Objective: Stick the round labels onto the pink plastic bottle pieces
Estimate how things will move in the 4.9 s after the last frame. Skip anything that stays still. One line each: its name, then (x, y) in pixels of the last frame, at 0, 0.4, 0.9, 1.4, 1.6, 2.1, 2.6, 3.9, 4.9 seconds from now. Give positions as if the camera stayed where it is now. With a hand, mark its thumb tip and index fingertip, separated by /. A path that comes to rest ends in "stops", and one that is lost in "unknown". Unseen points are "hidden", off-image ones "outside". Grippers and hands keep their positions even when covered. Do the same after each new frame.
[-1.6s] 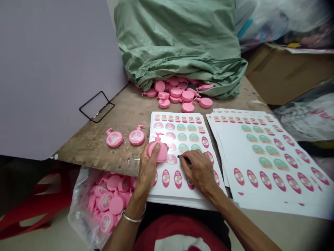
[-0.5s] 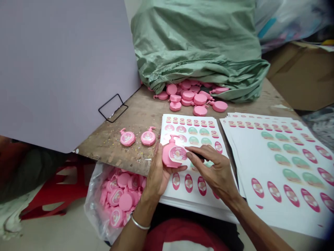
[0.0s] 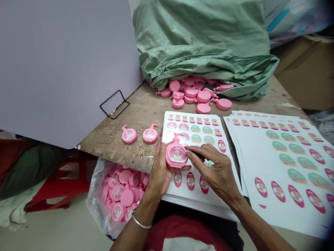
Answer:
pink plastic bottle piece: (176, 155) (177, 155) (174, 155) (152, 147) (153, 136) (154, 130) stops
pink plastic bottle piece: (150, 135) (150, 135) (150, 135) (150, 135) (147, 124) (143, 116) stops
pink plastic bottle piece: (203, 108) (203, 108) (203, 108) (203, 108) (202, 106) (175, 144) (168, 140) (175, 145) (175, 145)
black tweezers: (197, 155) (197, 155) (194, 153) (217, 107) (209, 114) (186, 138) (180, 155) (194, 141) (194, 141)
round pink label: (177, 154) (177, 154) (174, 154) (152, 146) (154, 135) (154, 130) stops
round pink label: hidden hidden hidden (168, 158) (168, 158) (168, 158) (168, 158) (176, 144) (176, 144)
left hand: (165, 142)/(175, 138) (164, 143)/(175, 139) (179, 150)/(176, 143) (154, 140)/(153, 142) (153, 130)/(150, 131) (176, 132)/(177, 132) (173, 132)/(172, 132) (167, 129)/(178, 131) (163, 128)/(178, 130)
right hand: (188, 153)/(184, 149) (188, 153)/(184, 149) (188, 151)/(190, 143) (202, 112)/(211, 109) (198, 107)/(210, 105) (180, 147)/(182, 135) (179, 154)/(180, 157) (185, 141)/(181, 138) (185, 140)/(181, 137)

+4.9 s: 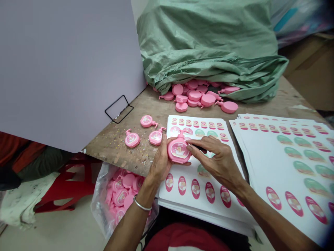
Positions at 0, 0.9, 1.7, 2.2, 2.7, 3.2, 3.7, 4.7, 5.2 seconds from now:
pink plastic bottle piece: (179, 151) (184, 149) (138, 147) stops
pink plastic bottle piece: (229, 107) (229, 107) (214, 109) (172, 136) (178, 140) (178, 140) (184, 144) (184, 143) (159, 144)
black tweezers: (199, 148) (198, 138) (224, 121) (201, 146) (202, 152) (216, 144) (204, 143) (202, 138) (197, 108)
round pink label: (180, 150) (184, 148) (138, 146) stops
round pink label: (187, 153) (187, 153) (187, 153) (187, 153) (188, 154) (193, 143) (185, 144) (184, 142) (159, 144)
left hand: (166, 134)/(182, 136) (182, 148)/(176, 140) (180, 129)/(178, 127) (176, 131)/(177, 132) (182, 133)/(181, 133) (178, 130)/(180, 130) (175, 130)/(188, 131) (188, 136)/(190, 133) (163, 136)/(161, 138)
right hand: (189, 147)/(185, 143) (179, 147)/(196, 127) (217, 102)/(215, 116) (197, 145)/(199, 147) (198, 150)/(199, 154) (202, 142)/(201, 141) (195, 141)/(192, 138) (196, 138)/(194, 135) (186, 113)/(193, 108)

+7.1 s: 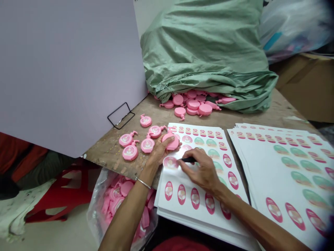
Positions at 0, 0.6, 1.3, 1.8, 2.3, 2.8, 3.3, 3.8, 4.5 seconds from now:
pink plastic bottle piece: (147, 145) (147, 145) (147, 145) (147, 145) (138, 133) stops
pink plastic bottle piece: (171, 142) (179, 147) (179, 146) (183, 155) (150, 140) (158, 143) stops
pink plastic bottle piece: (180, 112) (180, 112) (180, 112) (180, 112) (180, 109) (179, 150) (175, 142) (173, 141) (183, 146)
black tweezers: (188, 160) (197, 145) (197, 144) (197, 133) (198, 133) (200, 134) (198, 147) (200, 148) (205, 145)
round pink label: (147, 144) (147, 144) (147, 144) (147, 144) (138, 133) stops
round pink label: (171, 163) (180, 146) (180, 146) (183, 154) hidden hidden hidden hidden hidden
left hand: (176, 137)/(174, 135) (170, 131)/(185, 134) (170, 130)/(186, 133) (191, 157)/(188, 146) (153, 136)/(150, 130) (187, 145)/(185, 143) (181, 137)/(176, 133) (177, 137)/(173, 133) (174, 132)/(184, 134)
right hand: (181, 156)/(184, 156) (190, 144)/(188, 141) (189, 144)/(187, 141) (185, 141)/(195, 122) (180, 113)/(184, 114) (192, 140)/(188, 132) (196, 145)/(197, 148) (197, 146)/(198, 150) (196, 145)/(193, 143)

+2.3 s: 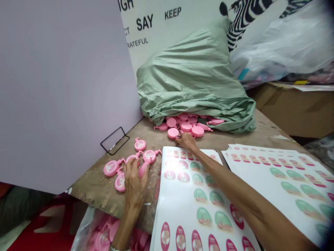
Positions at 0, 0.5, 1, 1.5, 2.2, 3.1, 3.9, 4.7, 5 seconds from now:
pink plastic bottle piece: (143, 169) (145, 163) stops
pink plastic bottle piece: (173, 133) (174, 184) (169, 172) (168, 171) (177, 179) (178, 181) (168, 188) (136, 181) (136, 181)
pink plastic bottle piece: (198, 131) (198, 131) (198, 131) (198, 131) (198, 131) (198, 131) (198, 131) (175, 162) (165, 159)
black tweezers: (192, 162) (194, 162) (195, 175) (197, 175) (199, 177) (197, 178) (197, 151) (186, 164) (182, 169)
round pink label: (183, 176) (183, 176) (183, 176) (183, 176) (180, 178) (178, 180) (168, 187) (136, 180) (136, 180)
left hand: (147, 165)/(143, 158) (181, 177)/(179, 173) (175, 165)/(170, 159) (172, 165)/(167, 159) (167, 161)/(178, 162) (162, 161)/(178, 161) (175, 182)/(172, 176) (176, 158)/(177, 154) (168, 155)/(166, 153)
right hand: (174, 136)/(178, 137) (186, 170)/(182, 160) (193, 173)/(194, 176) (193, 173)/(195, 178) (190, 177)/(187, 174) (187, 177)/(183, 172) (184, 160)/(192, 144) (176, 169)/(183, 157) (181, 168)/(182, 170)

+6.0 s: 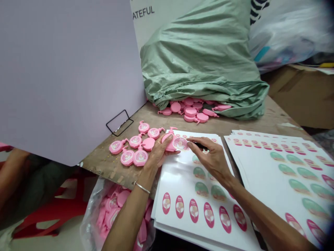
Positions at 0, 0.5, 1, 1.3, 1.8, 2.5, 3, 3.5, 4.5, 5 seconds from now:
pink plastic bottle piece: (170, 142) (178, 152) (178, 151) (177, 151) (180, 154) (149, 155) (150, 157) stops
pink plastic bottle piece: (190, 112) (190, 112) (190, 112) (190, 112) (190, 112) (203, 116) (180, 155) (175, 148) stops
black tweezers: (198, 144) (197, 150) (196, 150) (195, 150) (203, 137) (203, 138) (202, 139) (195, 144) (196, 146) (193, 144)
round pink label: (181, 144) (179, 151) (178, 151) (178, 151) (180, 153) hidden hidden hidden hidden hidden
left hand: (174, 135)/(175, 134) (170, 137)/(180, 138) (169, 136)/(181, 138) (167, 135)/(182, 138) (191, 159)/(187, 145) (150, 149)/(147, 144) (187, 152)/(188, 149) (182, 143)/(178, 142) (179, 140)/(178, 141) (178, 140)/(178, 142)
right hand: (188, 145)/(187, 142) (189, 149)/(185, 144) (189, 149)/(184, 146) (188, 149)/(183, 145) (186, 146)/(192, 129) (198, 120)/(201, 120) (190, 140)/(193, 141) (193, 143)/(194, 145) (192, 145)/(194, 148) (192, 143)/(192, 145)

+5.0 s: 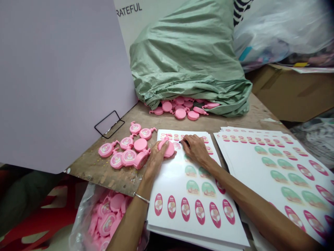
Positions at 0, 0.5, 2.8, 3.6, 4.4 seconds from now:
pink plastic bottle piece: (166, 149) (167, 148) (171, 154) (143, 149) (142, 166)
pink plastic bottle piece: (180, 114) (180, 114) (180, 114) (180, 114) (163, 151)
black tweezers: (184, 142) (185, 142) (187, 149) (191, 119) (174, 145)
round pink label: (177, 146) (177, 146) (172, 154) (143, 149) (142, 165)
left hand: (169, 140)/(169, 141) (168, 141)/(169, 141) (158, 140)/(167, 135) (147, 145)/(145, 145) (165, 143)/(165, 140)
right hand: (183, 141)/(183, 144) (180, 142)/(182, 143) (179, 148)/(176, 145) (180, 124)/(186, 118) (167, 155)/(167, 142)

